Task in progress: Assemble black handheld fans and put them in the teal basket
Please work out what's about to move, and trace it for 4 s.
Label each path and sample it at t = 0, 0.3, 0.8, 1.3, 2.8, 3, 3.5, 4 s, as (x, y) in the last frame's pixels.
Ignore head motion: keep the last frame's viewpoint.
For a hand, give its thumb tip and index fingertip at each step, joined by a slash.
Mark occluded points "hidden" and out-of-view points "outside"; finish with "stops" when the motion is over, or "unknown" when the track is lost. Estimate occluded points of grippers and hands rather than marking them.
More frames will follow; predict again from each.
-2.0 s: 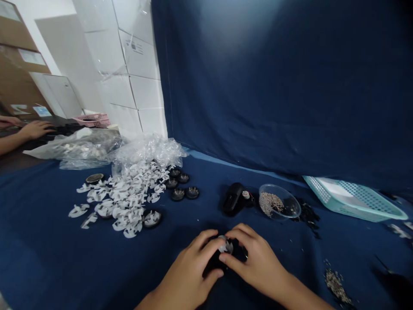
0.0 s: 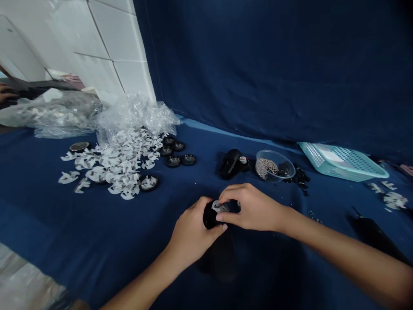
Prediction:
black handheld fan body: (218, 237) (216, 237) (217, 245) (218, 242) (214, 239) stops
white plastic fan blade: (221, 208) (240, 207) (253, 249) (256, 247) (221, 216) (220, 215) (214, 210) (213, 212)
left hand: (223, 225)/(217, 208) (220, 227)/(216, 207) (219, 228)/(214, 206) (219, 226)/(215, 205) (219, 235)/(215, 206) (220, 234)/(215, 206) (220, 237)/(216, 210) (221, 234)/(215, 210)
right hand: (217, 216)/(215, 208) (237, 222)/(231, 204) (217, 214)/(214, 220) (261, 256)/(247, 229) (234, 217)/(222, 220) (231, 215)/(223, 223) (222, 210)/(216, 216) (220, 210)/(215, 217)

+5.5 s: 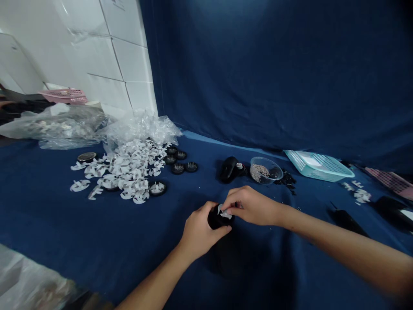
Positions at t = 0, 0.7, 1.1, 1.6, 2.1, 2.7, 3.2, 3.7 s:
black handheld fan body: (221, 232) (223, 233) (222, 234) (222, 234) (223, 237) (224, 242) (223, 246) (264, 245)
round metal mesh cover: (242, 204) (242, 204) (242, 204) (242, 204) (242, 204) (228, 214) (230, 220) (260, 214)
left hand: (228, 227)/(223, 209) (228, 227)/(224, 209) (228, 228)/(223, 210) (228, 228)/(224, 209) (227, 229)/(224, 210) (227, 230)/(225, 209) (228, 234)/(222, 196) (261, 235)/(258, 198)
right hand: (229, 212)/(222, 214) (222, 207)/(230, 209) (230, 209)/(217, 208) (227, 212)/(219, 213) (237, 189)/(238, 191) (229, 229)/(218, 203) (234, 235)/(211, 219) (277, 216)/(247, 200)

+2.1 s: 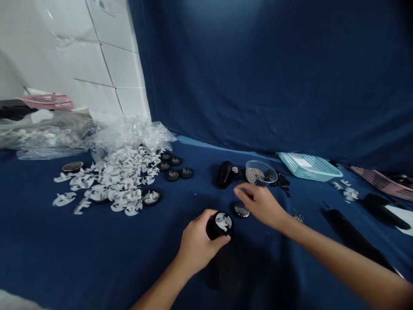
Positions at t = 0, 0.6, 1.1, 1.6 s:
black handheld fan body: (223, 247) (224, 252) (223, 256) (265, 254)
round metal mesh cover: (241, 210) (227, 223) (229, 230) (256, 221)
left hand: (226, 238)/(223, 217) (227, 239)/(224, 217) (228, 243)/(220, 204) (261, 243)/(257, 205)
right hand: (235, 195)/(235, 197) (229, 238)/(216, 212) (234, 245)/(210, 229) (276, 223)/(245, 207)

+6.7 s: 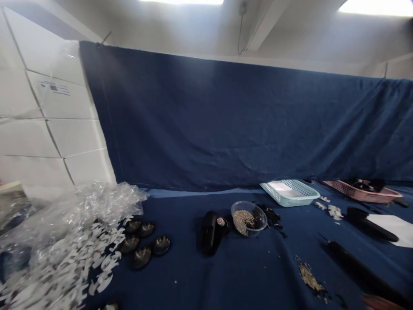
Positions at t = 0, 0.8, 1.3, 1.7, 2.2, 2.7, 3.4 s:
open black fan housing with motor and red wires: (212, 232) (208, 225) outside (282, 283) (277, 309) outside outside

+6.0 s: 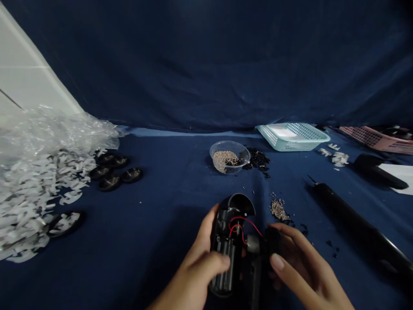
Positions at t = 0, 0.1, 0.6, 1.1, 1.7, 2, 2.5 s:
open black fan housing with motor and red wires: (234, 245) (231, 243) (223, 248) (224, 240) (230, 240) (239, 252) (242, 257)
left hand: (227, 248)/(221, 205) (220, 232)/(222, 207) (221, 226)/(222, 211) (218, 223)/(220, 208) (245, 264)/(225, 206) outside/(224, 217) outside/(229, 229)
right hand: (273, 254)/(266, 228) (270, 246)/(260, 229) (236, 236)/(231, 250) (235, 232)/(229, 241) (248, 232)/(239, 238) (253, 241)/(258, 265) (250, 246)/(253, 261)

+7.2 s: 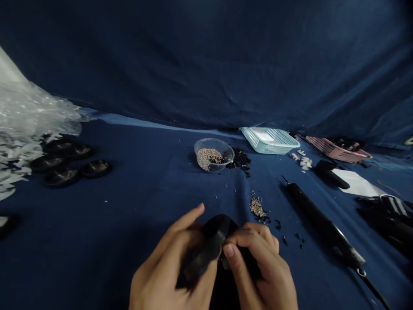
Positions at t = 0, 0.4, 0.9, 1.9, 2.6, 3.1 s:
open black fan housing with motor and red wires: (208, 250) (203, 234) (204, 238) (200, 230) (203, 234) (203, 236)
left hand: (206, 245)/(206, 224) (208, 241)/(214, 217) (207, 242)/(214, 217) (209, 234)/(210, 214) (212, 236)/(214, 217) (212, 234)/(217, 217)
right hand: (230, 249)/(227, 251) (225, 240)/(219, 242) (225, 241)/(217, 245) (222, 235)/(217, 241) (223, 239)/(220, 250) (224, 240)/(219, 252)

